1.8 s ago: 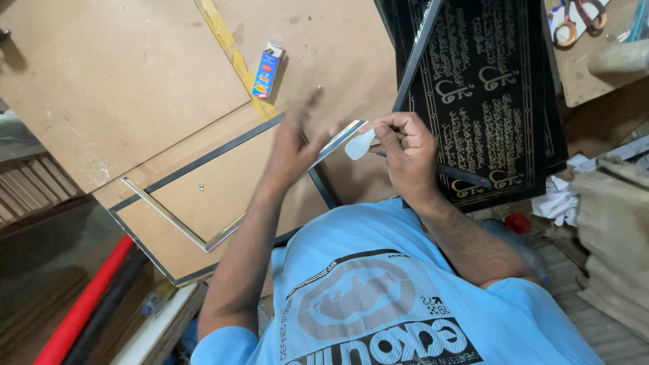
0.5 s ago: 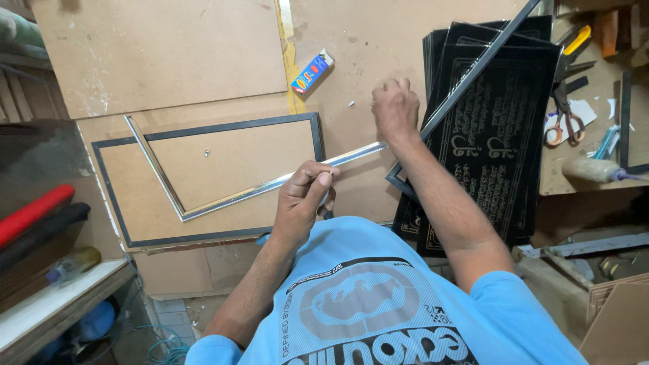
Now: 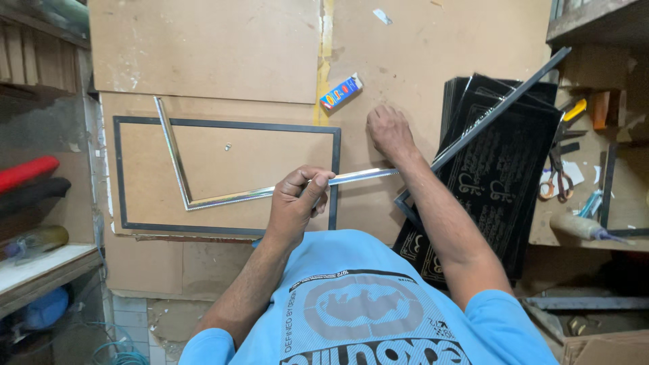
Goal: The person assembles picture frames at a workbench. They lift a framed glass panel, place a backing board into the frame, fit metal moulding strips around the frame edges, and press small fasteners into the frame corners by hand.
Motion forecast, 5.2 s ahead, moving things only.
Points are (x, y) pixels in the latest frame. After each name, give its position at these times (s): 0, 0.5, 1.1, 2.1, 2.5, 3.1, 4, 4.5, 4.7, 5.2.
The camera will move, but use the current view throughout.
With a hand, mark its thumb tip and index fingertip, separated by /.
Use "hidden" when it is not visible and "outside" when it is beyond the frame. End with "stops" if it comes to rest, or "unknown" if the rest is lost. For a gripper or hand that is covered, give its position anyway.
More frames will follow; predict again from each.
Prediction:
small white glue bottle: (322, 212) (296, 217) hidden hidden outside outside outside outside (227, 352) (240, 334)
tiny white piercing pin: (372, 156) (368, 191) (330, 332) (275, 355) outside (278, 363) outside hidden hidden hidden
left hand: (323, 177)/(328, 175) (320, 219)/(325, 199) (288, 345)/(299, 325) outside/(243, 358) outside outside/(255, 363) outside/(258, 344) outside/(255, 343) (267, 362)/(264, 327) (261, 338)/(253, 311)
right hand: (369, 123)/(372, 121) (368, 198)/(368, 189) (323, 346)/(326, 340) outside outside outside outside outside (267, 363)/(271, 350) (258, 354)/(275, 354)

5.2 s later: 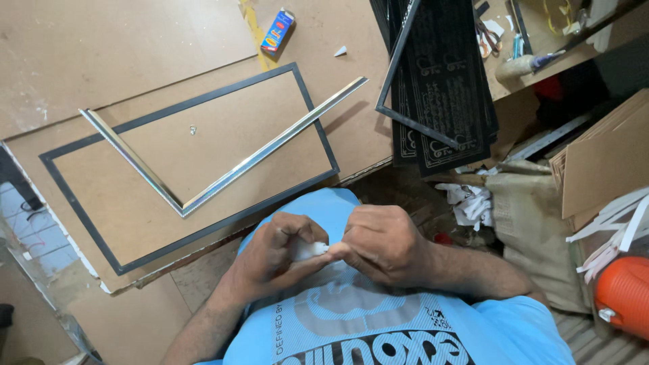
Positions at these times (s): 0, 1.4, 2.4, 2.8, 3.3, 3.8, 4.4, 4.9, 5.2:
small white glue bottle: (309, 249) (339, 190) (358, 134) stops
shiny silver L-shaped moulding: (246, 165) (246, 165) (246, 165) (249, 169) (233, 175) (200, 132) (264, 26) stops
stack of black frames with backing boards: (198, 166) (198, 166) (198, 166) (198, 166) (198, 166) (198, 166) (198, 166) (216, 168) (221, 170)
left hand: (326, 260)/(307, 233) (353, 191)/(349, 178) (158, 222)/(133, 223) (171, 195)/(140, 182) (139, 181)/(115, 170) (84, 139)/(43, 129) (93, 230)/(79, 228) (111, 223)/(114, 230) (87, 219)/(110, 225)
right hand: (337, 254)/(353, 250) (371, 185)/(366, 163) (349, 148)/(370, 121) (277, 77)/(294, 30) (276, 61)/(283, 30) (277, 121)/(273, 106) (325, 48)/(324, 27) (299, 121)/(312, 127) (297, 106)/(295, 117)

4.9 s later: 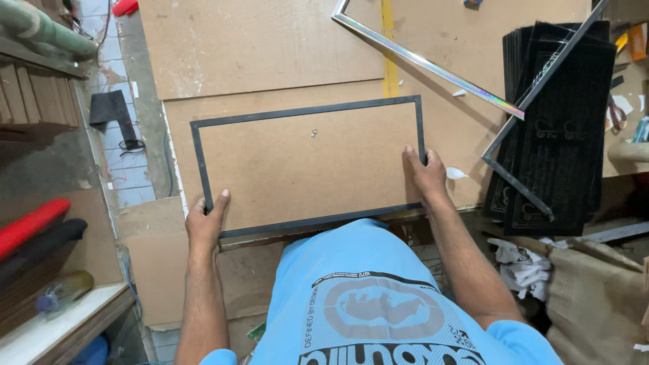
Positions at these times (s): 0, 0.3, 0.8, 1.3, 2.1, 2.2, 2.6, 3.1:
shiny silver L-shaped moulding: (406, 54) (406, 54) (406, 54) (412, 57) (375, 176) (340, 180) (259, 142) (285, 128)
stack of black frames with backing boards: (312, 167) (313, 169) (229, 114) (218, 64) (192, 27) stops
left hand: (226, 193)/(221, 198) (209, 183)/(217, 191) (104, 127)/(117, 130) (102, 60)/(109, 65) (262, 204)/(210, 159) (242, 207)/(204, 169) (193, 172)/(187, 183) (254, 160)/(223, 157)
right hand: (408, 148)/(414, 156) (413, 135)/(402, 142) (333, 64)/(333, 85) (363, 38)/(372, 30) (402, 187)/(385, 160) (370, 193)/(350, 171) (439, 185)/(462, 165) (541, 226)/(564, 223)

